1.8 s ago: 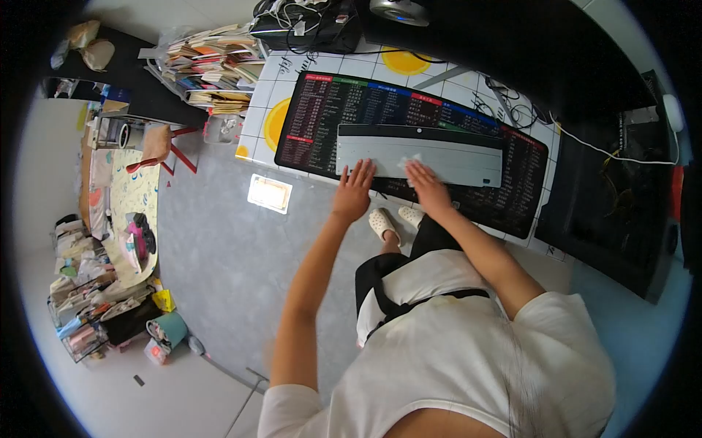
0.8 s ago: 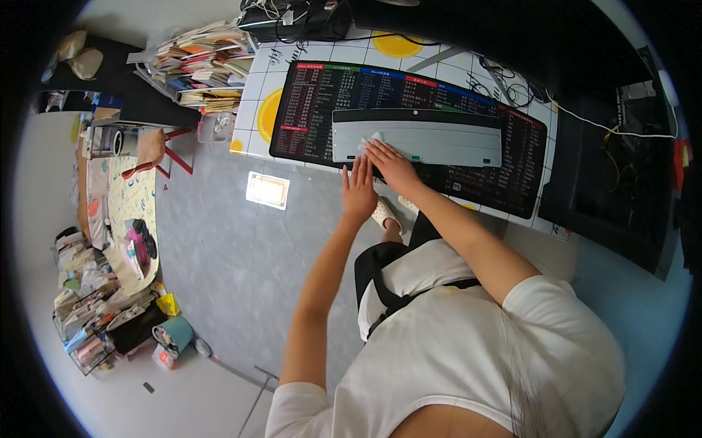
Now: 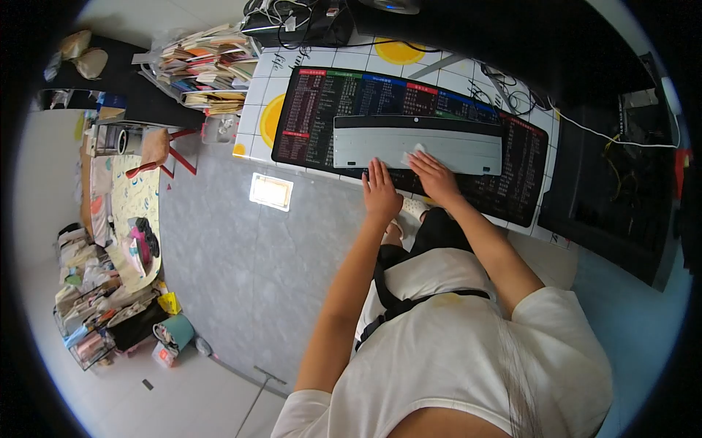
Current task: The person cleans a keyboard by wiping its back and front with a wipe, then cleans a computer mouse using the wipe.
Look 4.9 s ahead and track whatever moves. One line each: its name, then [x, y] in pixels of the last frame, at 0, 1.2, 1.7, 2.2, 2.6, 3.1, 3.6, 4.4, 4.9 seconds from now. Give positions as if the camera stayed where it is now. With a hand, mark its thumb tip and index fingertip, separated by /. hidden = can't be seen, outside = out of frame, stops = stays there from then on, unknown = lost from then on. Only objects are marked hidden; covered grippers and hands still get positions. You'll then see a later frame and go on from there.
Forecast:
white cleaning wipe: [414, 154] [441, 162] [442, 151] [444, 151] [477, 156] [478, 152] [491, 163] [478, 162] [435, 156]
left hand: [400, 194]/[383, 162] [406, 194]/[382, 161] [408, 191]/[382, 162] [407, 189]/[383, 160] [430, 190]/[417, 157] [432, 189]/[419, 156] unknown
right hand: [424, 173]/[412, 162] [455, 179]/[441, 173] [456, 168]/[443, 157] [459, 168]/[446, 156] [487, 175]/[475, 161] [490, 172]/[481, 156] [497, 184]/[489, 168] [484, 179]/[472, 169] [436, 174]/[420, 164]

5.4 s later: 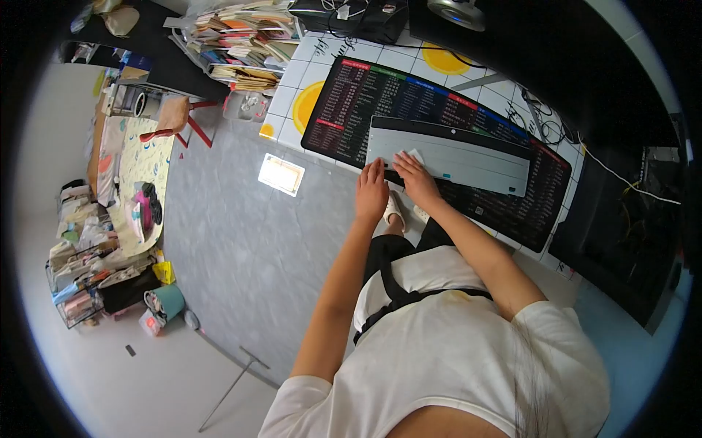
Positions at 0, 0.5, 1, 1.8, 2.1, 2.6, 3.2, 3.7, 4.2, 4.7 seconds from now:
white cleaning wipe: [411, 158] [402, 159] [395, 157] [390, 161] [382, 161] [436, 163] [514, 188] [517, 182] [519, 180] [522, 176]
left hand: [388, 185]/[384, 159] [384, 169]/[381, 162] [384, 167]/[382, 162] [374, 165]/[378, 157] [374, 164]/[376, 158] [385, 168]/[389, 158] [460, 191]/[471, 166] [460, 192]/[471, 166] [447, 189]/[461, 168] [436, 188]/[447, 153]
right hand: [407, 175]/[396, 164] [404, 175]/[409, 157] [401, 174]/[403, 157] [392, 169]/[398, 164] [390, 168]/[390, 162] [442, 168]/[445, 164] [517, 192]/[522, 189] [519, 186]/[524, 185] [522, 185]/[527, 183] [521, 186]/[529, 171]

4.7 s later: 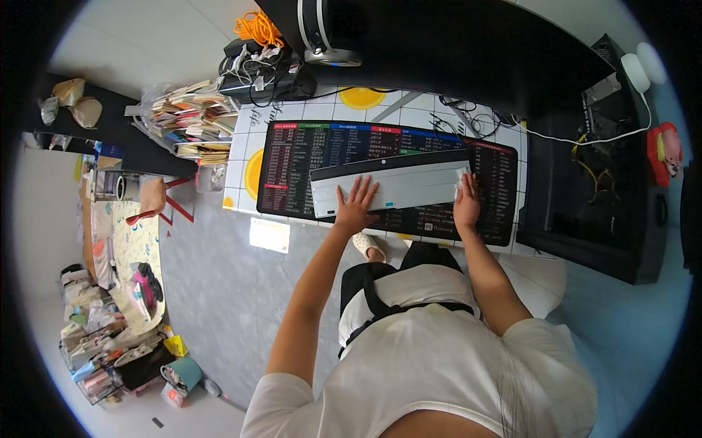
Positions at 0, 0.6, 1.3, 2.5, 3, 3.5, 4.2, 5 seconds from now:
silver and black backlit keyboard: [391, 183] [391, 183] [386, 175] [385, 169] [368, 172] [337, 181] [351, 184] [352, 187]
white cleaning wipe: [461, 181] [385, 191] [387, 181] [451, 171] [412, 183] [377, 178] [398, 177] [413, 160]
left hand: [379, 219]/[379, 184] [370, 205]/[379, 185] [364, 191]/[371, 177] [395, 175]/[389, 159] [368, 173]/[359, 165] [328, 182]/[326, 178] [333, 186]/[332, 181] [340, 190]/[342, 187]
right hand: [463, 191]/[465, 173] [393, 206]/[389, 189] [390, 186]/[388, 175] [450, 174]/[454, 161] [418, 185]/[418, 174] [373, 176]/[373, 172] [391, 186]/[387, 174] [413, 164]/[408, 154]

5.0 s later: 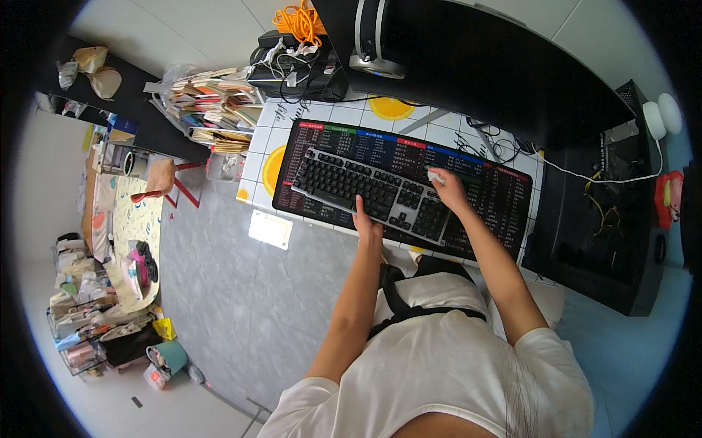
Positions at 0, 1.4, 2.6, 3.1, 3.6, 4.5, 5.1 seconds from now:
silver and black backlit keyboard: [371, 195] [392, 183] [391, 183] [367, 186] stops
white cleaning wipe: [435, 176] [420, 195] [445, 216] [422, 219] [416, 227] [464, 217] [478, 196]
left hand: [361, 197]/[362, 194] [380, 205]/[371, 199] [347, 200]/[328, 160] [328, 204]/[302, 165] [325, 205]/[301, 166] [426, 192]/[431, 168] [468, 178]/[453, 146]
right hand: [435, 180]/[432, 170] [414, 200]/[423, 181] [462, 201]/[478, 199] [433, 204]/[451, 203] [430, 215]/[448, 208] [473, 213]/[482, 205] [476, 193]/[483, 195]

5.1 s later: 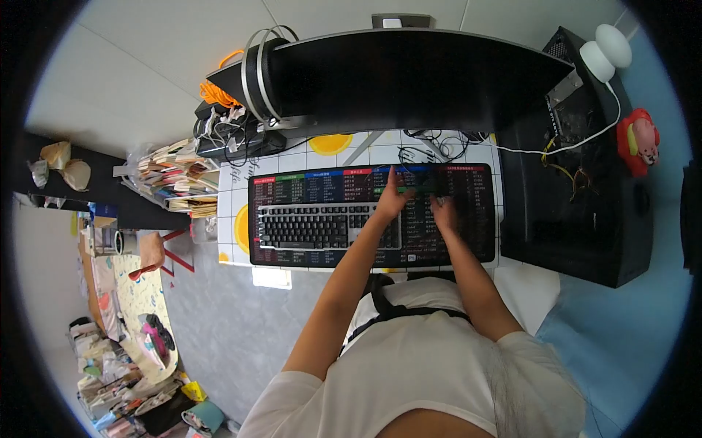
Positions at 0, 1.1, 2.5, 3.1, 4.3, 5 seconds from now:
white cleaning wipe: [437, 203] [443, 169] [427, 167] hidden hidden hidden
left hand: [417, 192]/[395, 165] [415, 177]/[413, 151] [403, 178]/[415, 158] [450, 184]/[448, 161] [449, 189]/[446, 167] [445, 190]/[442, 166]
right hand: [433, 201]/[442, 199] [454, 150]/[454, 159] [426, 155]/[427, 147] [470, 154]/[474, 142] [466, 140]/[484, 134] [460, 152]/[480, 148]

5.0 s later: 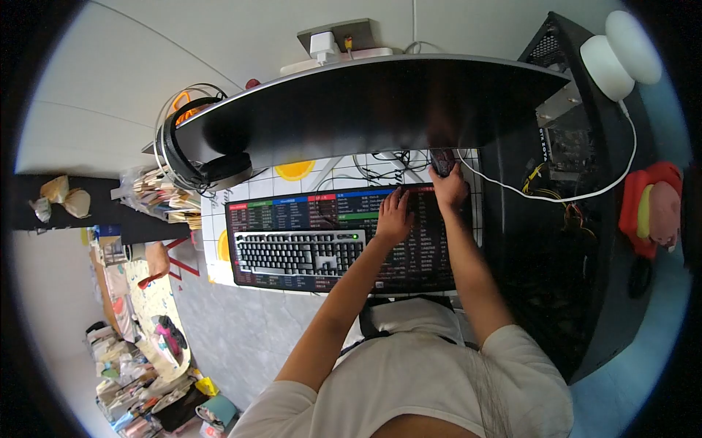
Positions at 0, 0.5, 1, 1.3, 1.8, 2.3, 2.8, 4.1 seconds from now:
white cleaning wipe: hidden hidden hidden hidden [443, 165] [421, 174] hidden hidden
black wired mouse with red lights: [442, 161] [431, 217] [423, 229] [416, 229] [391, 260] [386, 262] [391, 258] hidden
left hand: [413, 215]/[410, 189] [404, 195]/[395, 167] [426, 198]/[418, 182] [418, 206]/[408, 191] [406, 242]/[401, 234] [409, 198]/[398, 181] [409, 230]/[402, 230] [388, 273]/[381, 248]
right hand: [432, 170]/[457, 163] [421, 228]/[450, 222] [416, 242]/[440, 235] [435, 200]/[441, 200] [450, 149]/[445, 154] [414, 171]/[427, 173] [435, 147]/[436, 156] [389, 270]/[395, 254]

